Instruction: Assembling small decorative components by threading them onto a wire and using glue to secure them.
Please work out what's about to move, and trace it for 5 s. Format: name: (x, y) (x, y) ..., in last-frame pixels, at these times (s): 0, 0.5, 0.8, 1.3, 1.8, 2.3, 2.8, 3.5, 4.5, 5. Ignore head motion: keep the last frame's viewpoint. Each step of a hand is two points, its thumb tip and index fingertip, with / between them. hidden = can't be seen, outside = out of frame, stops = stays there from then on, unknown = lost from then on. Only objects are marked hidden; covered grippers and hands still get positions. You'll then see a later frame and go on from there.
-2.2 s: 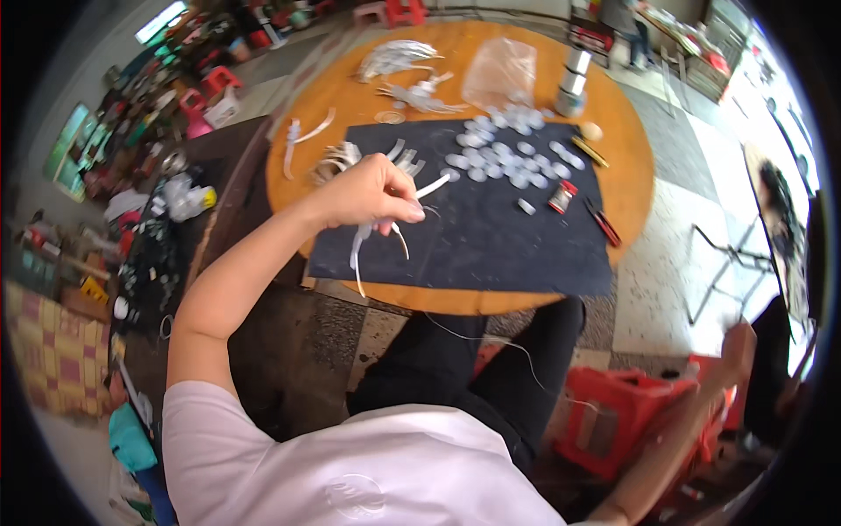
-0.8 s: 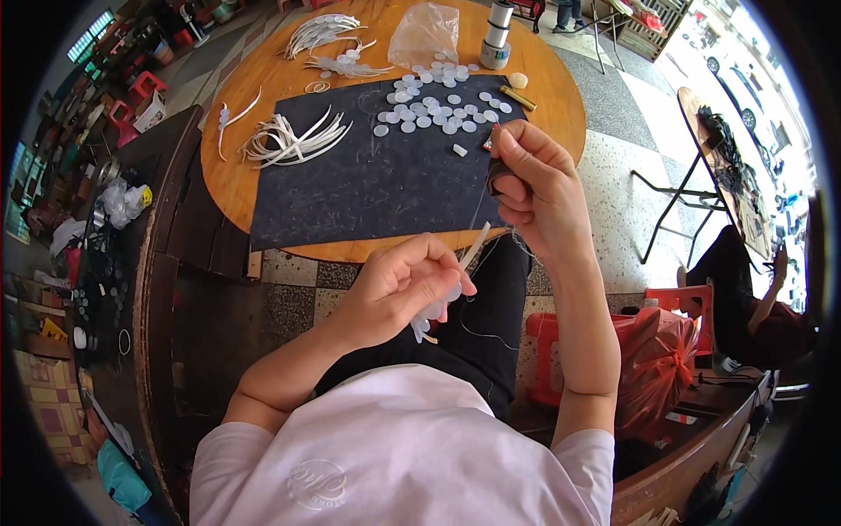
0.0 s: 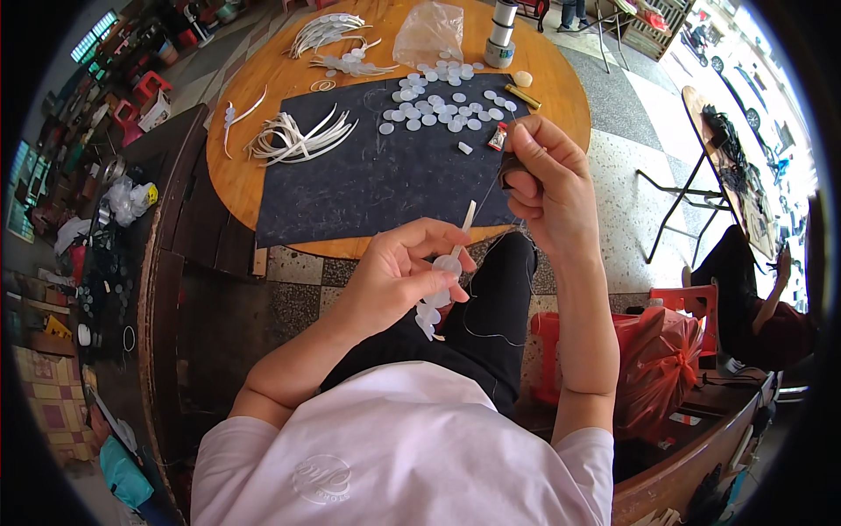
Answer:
white strap with translucent discs: (442, 279) (444, 277) (440, 276) (440, 275) (416, 256) (354, 201) (404, 181) (410, 183) (421, 181) (424, 181)
needle with thin thread: (490, 192) (483, 189) (471, 186) (470, 185) (468, 187) (408, 169) (442, 160) (442, 163) (452, 155) (455, 158)
small white cap: (464, 147) (464, 147) (464, 147) (464, 147) (464, 147) (464, 147) (464, 149) (463, 150) (478, 165) (478, 165)
left hand: (453, 276)/(466, 243) (450, 265)/(466, 255) (451, 264)/(463, 260) (451, 269)/(454, 225) (417, 250)/(430, 206) (356, 198)/(369, 163) (410, 169)/(425, 151) (416, 169)/(432, 154) (425, 173)/(443, 148) (429, 176)/(446, 148)
right hand: (520, 127)/(516, 151) (510, 120)/(507, 142) (491, 114)/(491, 137) (493, 111)/(485, 128) (618, 186)/(619, 185) (491, 175)/(489, 163) (480, 171)/(475, 153) (478, 169)/(473, 149) (450, 181)/(448, 174) (452, 184)/(448, 176)

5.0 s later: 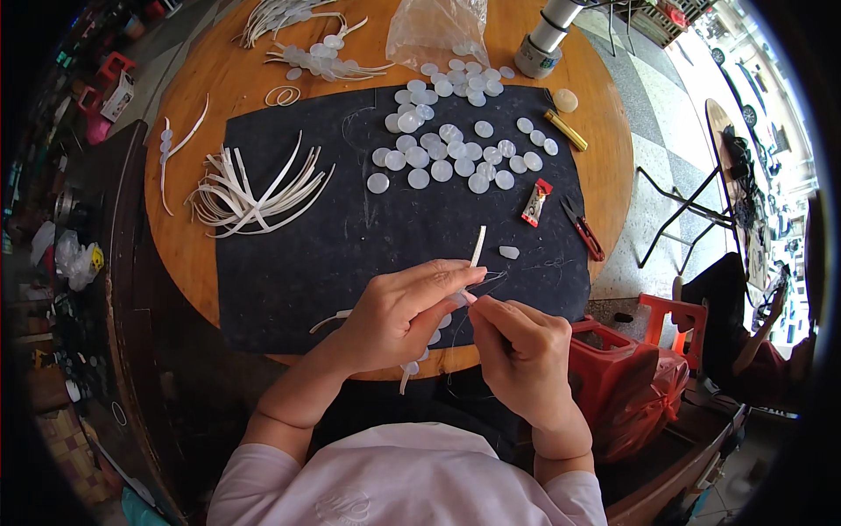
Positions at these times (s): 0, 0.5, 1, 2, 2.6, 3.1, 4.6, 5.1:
white strap with translucent discs: (444, 316) (452, 312) (443, 326) (469, 319) (494, 374) (499, 390) (480, 373) (480, 372)
needle with thin thread: (490, 279) (495, 279) (489, 277) (498, 300) (522, 364) (525, 383) (495, 373) (493, 353)
left hand: (450, 300)/(482, 269) (450, 305)/(486, 276) (459, 321)/(480, 273) (463, 318)/(486, 283) (484, 369)/(495, 368) (494, 377)/(505, 383) (462, 382)/(490, 373) (465, 377)/(486, 372)
right hand: (483, 319)/(479, 309) (482, 318)/(483, 320) (453, 319)/(465, 313) (484, 335)/(487, 333) (500, 403)/(520, 383) (498, 403)/(520, 377) (492, 379)/(491, 363) (494, 372)/(489, 364)

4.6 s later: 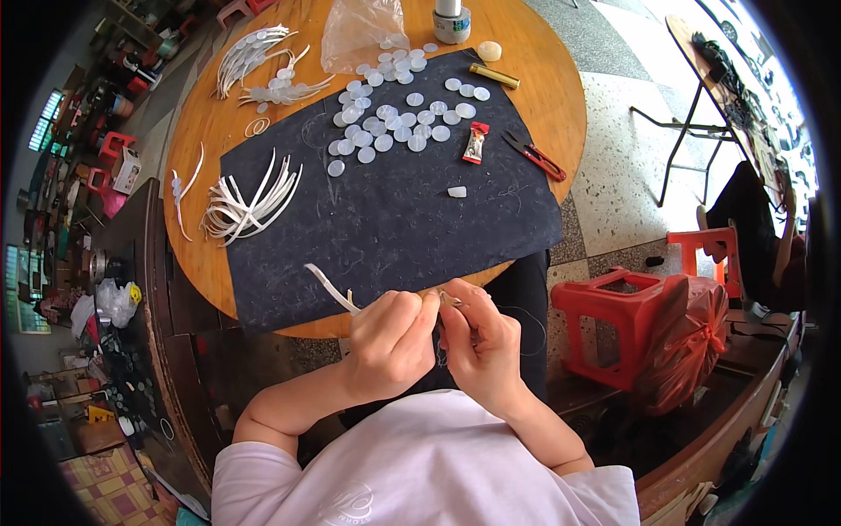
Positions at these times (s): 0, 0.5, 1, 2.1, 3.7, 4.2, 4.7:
white strap with translucent discs: (434, 300) (432, 297) (417, 305) (392, 324) (259, 275) (143, 282) (265, 278)
needle with thin thread: (453, 300) (441, 277) (479, 316) (464, 327) (466, 212) (472, 269) (476, 343)
left hand: (420, 311)/(436, 293) (422, 306)/(432, 293) (417, 310)/(423, 297) (398, 331)/(395, 307) (236, 248)/(245, 207) (127, 252)/(133, 232) (270, 265)/(267, 243)
right hand: (453, 306)/(445, 289) (448, 297)/(440, 289) (577, 275)/(581, 250) (532, 261)/(521, 274) (674, 282)/(677, 271) unknown

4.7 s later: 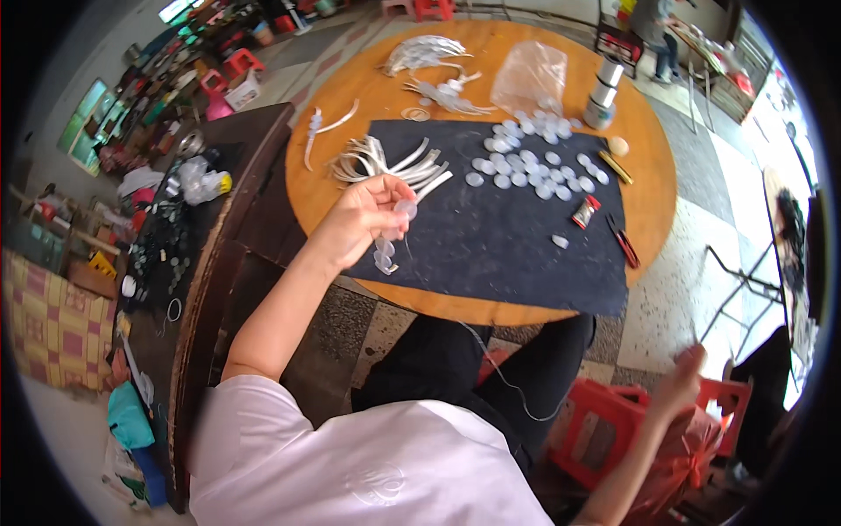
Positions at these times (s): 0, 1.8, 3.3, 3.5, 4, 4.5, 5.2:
white strap with translucent discs: (394, 226) (448, 342) (491, 353) (491, 354) (499, 340) (500, 331) (514, 348)
needle with thin thread: (506, 381) (501, 330) (512, 340) (512, 340) (521, 325) (536, 367) (544, 336)
left hand: (406, 218)/(412, 201) (449, 298)/(475, 296) (483, 361)/(522, 337) (482, 359)/(523, 337) (496, 348)/(539, 317) (508, 332)/(540, 304) (521, 350)/(554, 328)
right hand: (686, 356)/(689, 347) (489, 355)/(487, 323) (513, 338)/(493, 335) (513, 339)/(494, 338) (527, 320)/(509, 319) (565, 347)/(580, 338) (541, 338)/(550, 335)

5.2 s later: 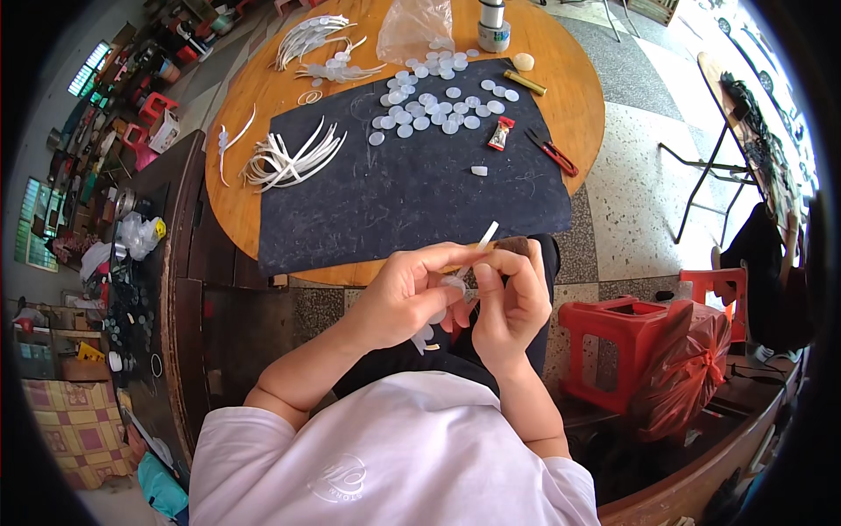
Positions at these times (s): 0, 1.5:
white strap with translucent discs: (447, 292) (203, 236)
needle with thin thread: (474, 270) (420, 282)
left hand: (455, 293)/(486, 259) (217, 226)/(226, 213)
right hand: (473, 273)/(479, 267) (734, 340)/(740, 335)

